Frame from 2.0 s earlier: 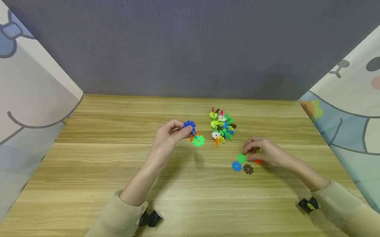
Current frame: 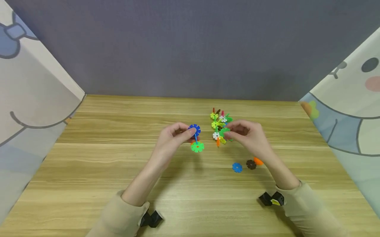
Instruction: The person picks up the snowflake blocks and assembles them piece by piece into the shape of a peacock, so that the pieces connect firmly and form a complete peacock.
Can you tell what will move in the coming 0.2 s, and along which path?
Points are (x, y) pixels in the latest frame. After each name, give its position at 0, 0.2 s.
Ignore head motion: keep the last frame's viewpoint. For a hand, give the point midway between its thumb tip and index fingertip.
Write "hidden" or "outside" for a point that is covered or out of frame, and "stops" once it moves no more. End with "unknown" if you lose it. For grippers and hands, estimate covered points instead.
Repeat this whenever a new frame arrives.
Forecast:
green snowflake disc: (224, 132) (214, 129)
right hand: (226, 134) (217, 131)

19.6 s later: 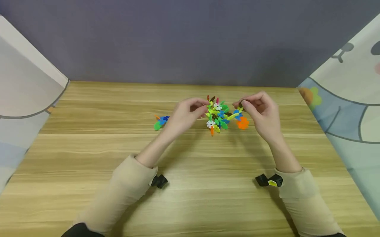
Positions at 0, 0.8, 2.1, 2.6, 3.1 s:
light blue snowflake disc: (237, 115) (250, 117) (236, 125) hidden hidden
yellow snowflake disc: (232, 117) (243, 119) (228, 132) hidden hidden
orange snowflake disc: (242, 123) (255, 120) (238, 133) (232, 134) (229, 134)
brown snowflake disc: (241, 104) (249, 108) (230, 113) (227, 118) (224, 118)
large multicolored snowflake assembly: (217, 116) (220, 117) (209, 116) (210, 122) (210, 122)
left hand: (208, 106) (219, 112) (205, 113) stops
right hand: (245, 101) (250, 104) (232, 114) (227, 123) (225, 122)

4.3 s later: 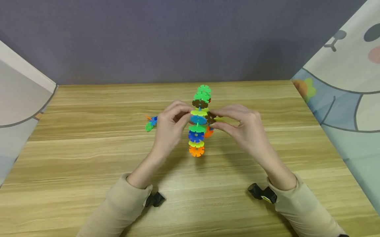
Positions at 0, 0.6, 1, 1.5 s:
orange snowflake disc: (208, 132) (218, 133) (219, 132) (214, 132)

